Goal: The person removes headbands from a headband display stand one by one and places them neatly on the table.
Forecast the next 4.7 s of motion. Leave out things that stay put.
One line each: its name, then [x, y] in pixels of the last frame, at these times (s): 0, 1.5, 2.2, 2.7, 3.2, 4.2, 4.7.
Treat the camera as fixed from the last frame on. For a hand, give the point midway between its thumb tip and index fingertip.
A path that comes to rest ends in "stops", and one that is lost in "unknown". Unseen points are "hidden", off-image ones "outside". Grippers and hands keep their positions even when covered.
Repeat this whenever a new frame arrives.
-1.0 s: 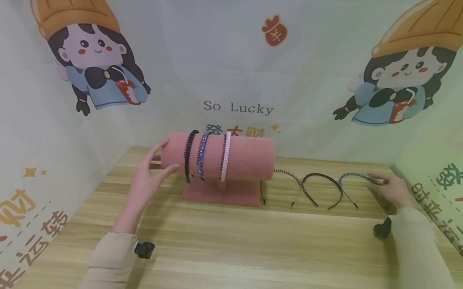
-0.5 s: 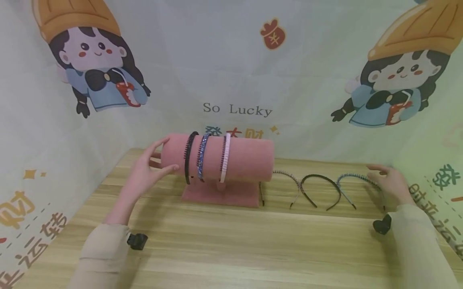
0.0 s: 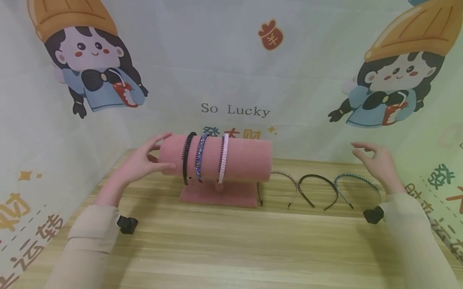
right hand: [338, 146] [273, 118] [242, 122] [227, 128] [220, 137] [217, 145] [213, 147]

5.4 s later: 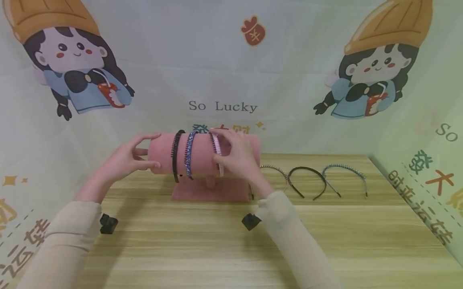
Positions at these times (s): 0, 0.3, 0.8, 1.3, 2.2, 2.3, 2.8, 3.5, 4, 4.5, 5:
pale pink toothed headband: [218, 149] [217, 147] [217, 145] [222, 147] [237, 145] [238, 144] [243, 142] [250, 141] [258, 136] [264, 131] [272, 129]
right hand: [209, 143] [209, 143] [209, 141] [212, 144] [229, 147] [230, 147] [235, 146] [241, 144] [248, 137] [254, 135] [261, 132]

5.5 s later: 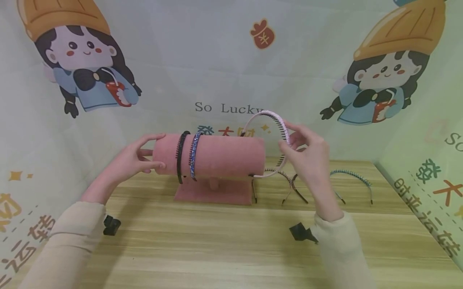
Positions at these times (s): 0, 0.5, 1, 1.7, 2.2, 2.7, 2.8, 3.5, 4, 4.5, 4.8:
pale pink toothed headband: [285, 130] [289, 128] [290, 127] [290, 127] [290, 128] [285, 133] [285, 134] [274, 155] [273, 173] [275, 187] [276, 193]
right hand: [272, 134] [276, 132] [277, 131] [276, 130] [276, 132] [276, 139] [275, 140] [271, 160] [270, 174] [271, 187] [271, 192]

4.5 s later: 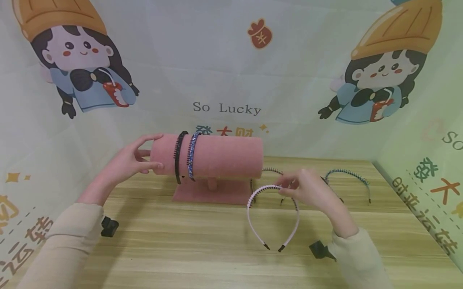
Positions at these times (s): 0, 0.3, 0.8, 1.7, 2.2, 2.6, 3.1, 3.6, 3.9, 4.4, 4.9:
pale pink toothed headband: [273, 187] [275, 193] [275, 203] [278, 208] [279, 208] [278, 208] [278, 209] [276, 209] [274, 206] stops
right hand: [269, 187] [270, 191] [271, 200] [273, 206] stops

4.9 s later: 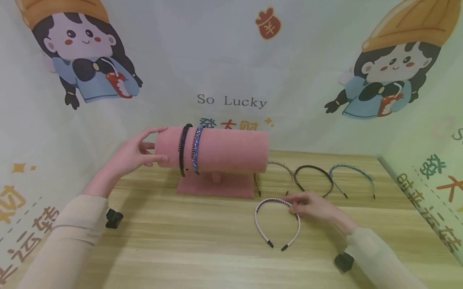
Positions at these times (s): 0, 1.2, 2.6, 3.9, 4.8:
pale pink toothed headband: [277, 201] [277, 201] [262, 231] stops
right hand: [277, 201] [277, 200] [279, 161] [227, 131] [200, 129]

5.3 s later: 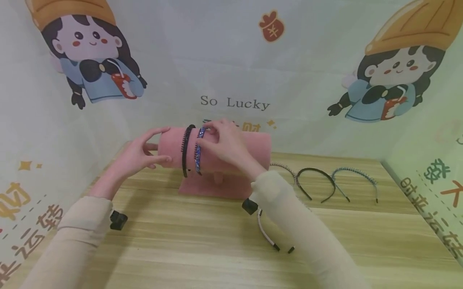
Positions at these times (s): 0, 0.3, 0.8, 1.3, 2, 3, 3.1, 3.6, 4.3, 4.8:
blue rhinestone headband: [198, 148] [198, 145] [200, 145] [199, 145] [206, 143] [213, 140] [216, 140] [223, 139] [235, 137] [243, 136]
right hand: [197, 135] [195, 137] [196, 137] [195, 138] [200, 137] [205, 135] [207, 135] [215, 137] [227, 138] [235, 138]

